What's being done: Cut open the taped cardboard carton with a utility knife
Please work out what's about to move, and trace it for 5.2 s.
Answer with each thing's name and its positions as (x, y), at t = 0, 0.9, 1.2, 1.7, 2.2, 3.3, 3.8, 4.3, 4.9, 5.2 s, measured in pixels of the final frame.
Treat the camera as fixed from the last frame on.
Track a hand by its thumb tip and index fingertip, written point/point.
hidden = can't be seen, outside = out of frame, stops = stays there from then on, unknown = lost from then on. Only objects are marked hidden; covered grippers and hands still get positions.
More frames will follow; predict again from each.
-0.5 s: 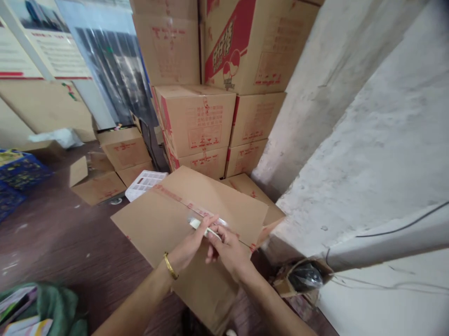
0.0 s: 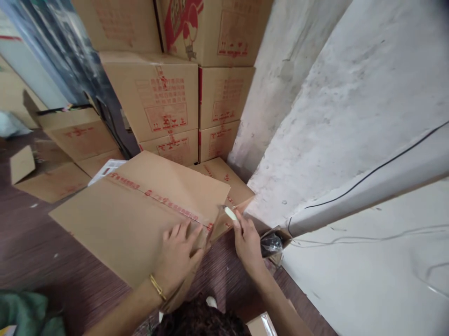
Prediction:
taped cardboard carton: (144, 215) (152, 215) (154, 212) (157, 211) (155, 211) (160, 225) (166, 230) (129, 220) (105, 205) (103, 203)
pale green utility knife: (231, 215) (227, 221) (228, 224) (221, 231) (222, 228) (217, 260) (179, 208) (111, 176) (99, 184) (103, 190)
left hand: (198, 250)/(203, 229) (217, 216)/(218, 199) (220, 218)/(222, 197) (220, 211)/(226, 198) (222, 211)/(228, 196) (218, 205)/(223, 197) (94, 200)/(91, 200) (92, 199)/(93, 201) (89, 202)/(96, 201) (90, 203)/(97, 202)
right hand: (237, 221)/(233, 211) (231, 222)/(226, 223) (231, 227)/(228, 227) (222, 234)/(219, 234) (223, 230)/(218, 233) (219, 257)/(217, 267) (177, 211)/(185, 220) (114, 176)/(118, 180) (88, 183)/(106, 181) (93, 188)/(109, 185)

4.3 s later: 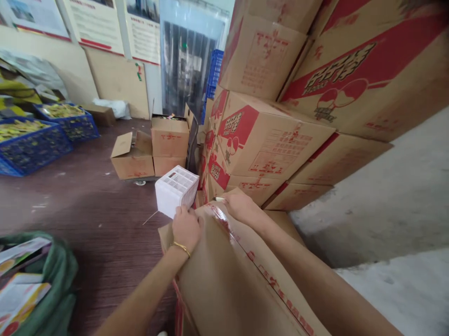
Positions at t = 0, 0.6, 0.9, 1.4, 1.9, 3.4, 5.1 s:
taped cardboard carton: (242, 275) (230, 246) (229, 243) (230, 243) (230, 243) (240, 268) (227, 263)
pale green utility knife: (221, 199) (203, 199) (201, 204) (202, 205) (207, 204) (214, 204) outside
left hand: (199, 216)/(193, 215) (192, 215)/(194, 215) (192, 217)/(195, 217) (192, 218)/(195, 217) (192, 219)/(196, 217) (193, 209)/(192, 213) (194, 199)/(190, 200)
right hand: (225, 201)/(224, 206) (197, 195)/(206, 197) (195, 200)/(205, 201) (196, 199)/(205, 201) (201, 198)/(208, 200) (216, 210)/(216, 213) outside

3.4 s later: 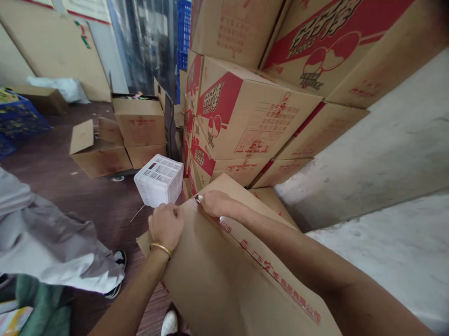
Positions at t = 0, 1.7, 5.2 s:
taped cardboard carton: (235, 261) (221, 253) (238, 249)
pale green utility knife: (200, 198) outside outside
left hand: (176, 209)/(177, 213) (176, 197)/(172, 198) (236, 214)/(222, 215)
right hand: (203, 205)/(203, 207) outside outside/(338, 320)

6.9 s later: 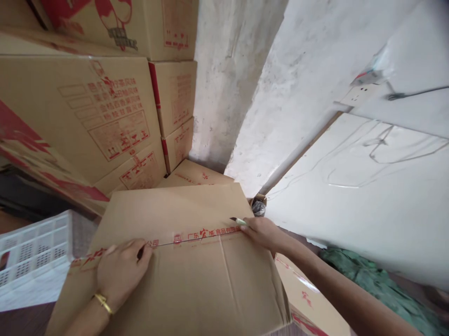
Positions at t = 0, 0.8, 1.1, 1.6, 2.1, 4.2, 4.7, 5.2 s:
taped cardboard carton: (175, 259) (178, 254) (179, 254) (172, 283) outside (214, 285) (215, 257) (223, 274)
pale green utility knife: (241, 222) (233, 228) (226, 226) (259, 234) (335, 269) (256, 199) (219, 186) (247, 209)
left hand: (146, 241)/(146, 252) (145, 245)/(143, 260) (149, 241)/(147, 255) (123, 273)/(120, 294) unknown
right hand: (242, 226)/(245, 232) (231, 230)/(235, 239) (224, 228)/(228, 238) (252, 234)/(254, 246) (328, 288)/(313, 304) (255, 205)/(245, 201) (222, 189)/(222, 189) (249, 212)/(244, 211)

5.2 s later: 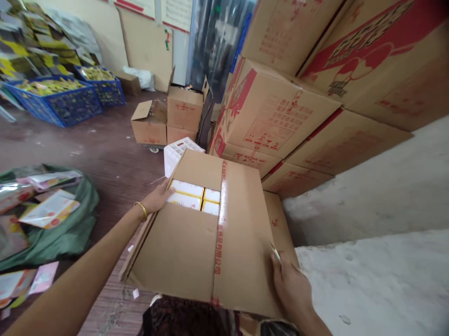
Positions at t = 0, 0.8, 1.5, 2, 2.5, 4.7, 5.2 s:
taped cardboard carton: (210, 233) (233, 234) (235, 225) (211, 217) (228, 215) (203, 223) (206, 224)
pale green utility knife: (276, 254) (211, 261) (220, 290) (225, 284) (231, 279) hidden (213, 163)
left hand: (174, 189)/(173, 179) (175, 251)/(162, 233) (178, 263)/(164, 245) (200, 254)/(173, 241) (196, 252)/(168, 242) (215, 171)/(207, 162) (211, 169)/(204, 164)
right hand: (275, 254)/(272, 254) (212, 270)/(213, 262) (217, 297)/(221, 288) unknown

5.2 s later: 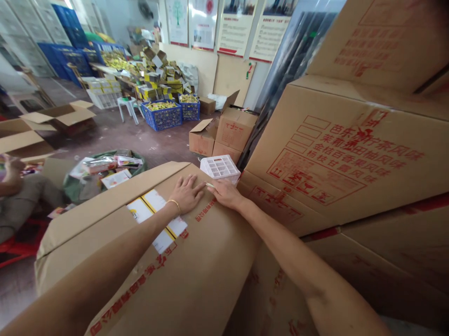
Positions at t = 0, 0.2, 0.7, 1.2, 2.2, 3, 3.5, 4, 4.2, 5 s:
taped cardboard carton: (161, 252) (162, 251) (156, 258) (160, 260) (159, 262) (163, 266) (168, 266) (172, 271) (164, 281) outside
pale green utility knife: (210, 186) (208, 185) (220, 188) (197, 203) (196, 213) (200, 219) (196, 193) (186, 193) (187, 187) (305, 221)
left hand: (203, 192)/(204, 184) (207, 195)/(204, 185) (207, 200)/(207, 187) (200, 210)/(203, 193) (200, 209)/(203, 194) (197, 217)/(201, 210) (206, 236)/(197, 227) (209, 234)/(204, 221) (208, 246)/(202, 229) outside
right hand: (209, 189)/(208, 187) (207, 187)/(209, 186) (214, 192)/(223, 196) (192, 204)/(198, 204) (191, 214)/(201, 218) (194, 218)/(205, 226) (194, 200)/(200, 205) (188, 201)/(193, 206) (187, 198)/(188, 201) (289, 229)/(287, 233)

